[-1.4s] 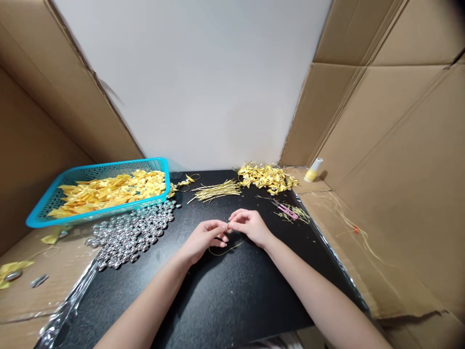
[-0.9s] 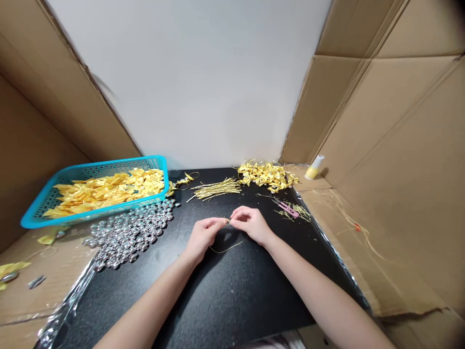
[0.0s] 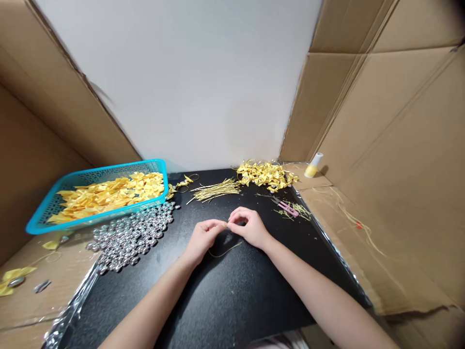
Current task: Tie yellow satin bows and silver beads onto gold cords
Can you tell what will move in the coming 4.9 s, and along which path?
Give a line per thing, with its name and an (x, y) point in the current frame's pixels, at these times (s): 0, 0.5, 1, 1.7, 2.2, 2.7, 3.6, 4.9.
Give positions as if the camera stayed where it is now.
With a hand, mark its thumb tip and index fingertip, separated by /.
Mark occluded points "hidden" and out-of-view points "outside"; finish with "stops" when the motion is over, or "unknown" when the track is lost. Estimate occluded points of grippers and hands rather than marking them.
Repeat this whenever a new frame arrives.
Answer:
right hand: (228, 226)/(230, 228) (227, 227)/(229, 229) (228, 225)/(229, 229) (231, 224)/(232, 227) (223, 230)/(226, 219) (230, 226)/(229, 223) (226, 231)/(228, 218) (235, 218)/(233, 219)

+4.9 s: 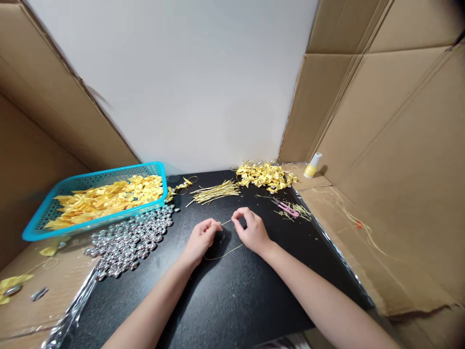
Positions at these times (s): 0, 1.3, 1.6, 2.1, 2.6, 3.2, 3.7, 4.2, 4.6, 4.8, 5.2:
gold cord: (209, 259) (208, 257) (209, 258) (222, 247) (223, 244) stops
pink thread snips: (286, 208) (286, 208) (286, 208) (286, 208) (286, 208) (284, 203) (286, 196) (287, 192) (247, 216) stops
left hand: (223, 223)/(218, 232) (218, 220)/(216, 229) (223, 223)/(219, 230) (240, 218)/(236, 228) (237, 216)/(241, 229) (235, 215)/(240, 222) (236, 215)/(240, 223) (235, 214)/(239, 223) (236, 214)/(238, 224) stops
right hand: (236, 220)/(233, 221) (229, 223)/(229, 229) (234, 221)/(233, 225) (239, 219)/(239, 220) (246, 212)/(245, 213) (282, 204)/(285, 206) (285, 198)/(286, 198) (282, 195)/(283, 194) (248, 223)/(244, 219) stops

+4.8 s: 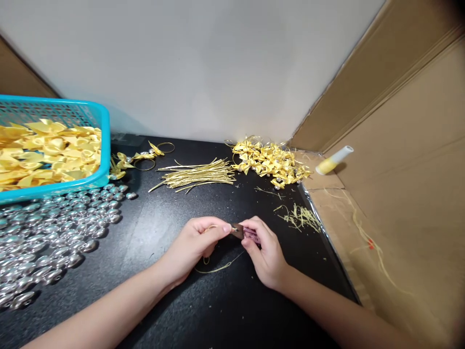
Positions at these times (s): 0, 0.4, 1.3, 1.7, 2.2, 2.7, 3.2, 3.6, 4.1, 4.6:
gold cord: (205, 271) (205, 273) (205, 273) (205, 273) (205, 273) (188, 291) hidden (238, 333) (334, 283) (318, 259)
pink thread snips: (244, 232) (244, 233) (247, 233) (245, 233) (249, 230) (275, 205) (291, 221) stops
left hand: (231, 227)/(229, 238) (232, 229)/(231, 241) (233, 230)/(231, 242) (233, 229)/(231, 241) (233, 229)/(231, 241) (210, 210)/(207, 220) unknown
right hand: (243, 240)/(238, 231) (242, 241)/(238, 232) (246, 237)/(242, 236) (243, 241)/(239, 234) (249, 232)/(244, 228) (271, 204)/(269, 200) (242, 270)/(187, 331) (260, 212)/(275, 236) (414, 192)/(417, 245) (368, 175)/(355, 205)

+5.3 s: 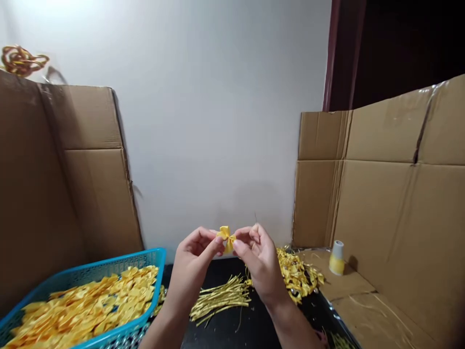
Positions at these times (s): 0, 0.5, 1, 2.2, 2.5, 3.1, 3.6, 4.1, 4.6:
gold cord: (277, 337) (257, 316) (252, 302) (251, 304) (253, 305) (250, 302) (256, 296) stops
yellow satin bow: (226, 238) (229, 249) (229, 254) (230, 253) (228, 251) (230, 256) (230, 250) (229, 259) (233, 250)
left hand: (223, 236)/(217, 246) (225, 253)/(223, 241) (226, 250)/(224, 251) (224, 251)/(224, 254) (223, 251)/(222, 259) (225, 255)/(223, 261) (227, 250)/(224, 260) (230, 259)/(224, 266) (231, 250)/(230, 258)
right hand: (234, 241)/(244, 244) (238, 243)/(255, 258) (235, 246)/(253, 257) (236, 244)/(255, 256) (236, 245)/(254, 256) (233, 251)/(253, 259) (237, 245)/(252, 249) (230, 260)/(253, 258) (234, 249)/(263, 254)

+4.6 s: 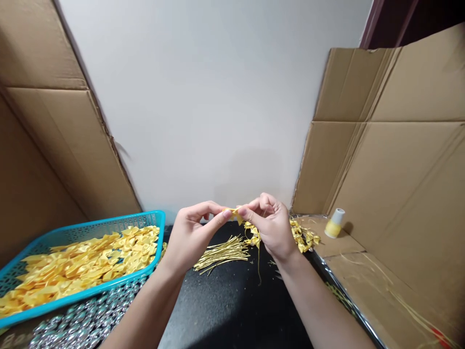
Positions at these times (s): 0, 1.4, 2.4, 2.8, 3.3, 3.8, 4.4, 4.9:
gold cord: (259, 257) (259, 256) (262, 256) (258, 256) (261, 260) (258, 267) stops
yellow satin bow: (235, 213) (235, 217) (234, 216) (236, 218) (231, 209) (236, 224) (233, 216) (234, 208)
left hand: (232, 213)/(231, 221) (233, 217)/(231, 220) (229, 212)/(225, 223) (231, 214)/(225, 226) (219, 202)/(218, 216) (234, 221)/(239, 216) (235, 216)/(234, 227) (235, 210)/(235, 216)
right hand: (237, 211)/(268, 217) (240, 212)/(262, 218) (243, 206)/(256, 211) (236, 212)/(256, 216) (244, 210)/(266, 227) (243, 215)/(262, 235) (243, 210)/(270, 224) (248, 204)/(267, 222)

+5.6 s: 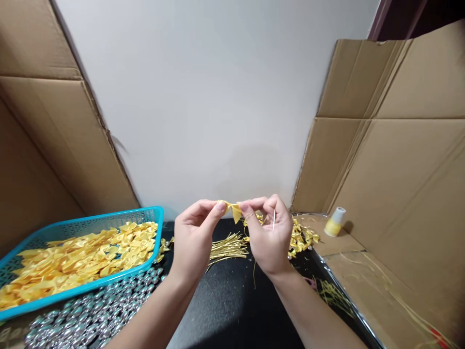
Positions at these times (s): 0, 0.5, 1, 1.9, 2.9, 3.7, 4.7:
gold cord: (254, 267) (263, 257) (259, 257) (260, 252) (260, 254) (258, 258) (254, 247)
left hand: (225, 203)/(225, 210) (228, 206)/(227, 206) (230, 208)/(229, 211) (227, 210)/(223, 217) (232, 206)/(231, 211) (234, 213)/(237, 203) (234, 211)/(227, 186)
right hand: (245, 203)/(263, 220) (240, 207)/(260, 212) (242, 208)/(259, 212) (237, 210)/(251, 210) (238, 206)/(265, 209) (244, 214)/(265, 216) (249, 201)/(250, 201)

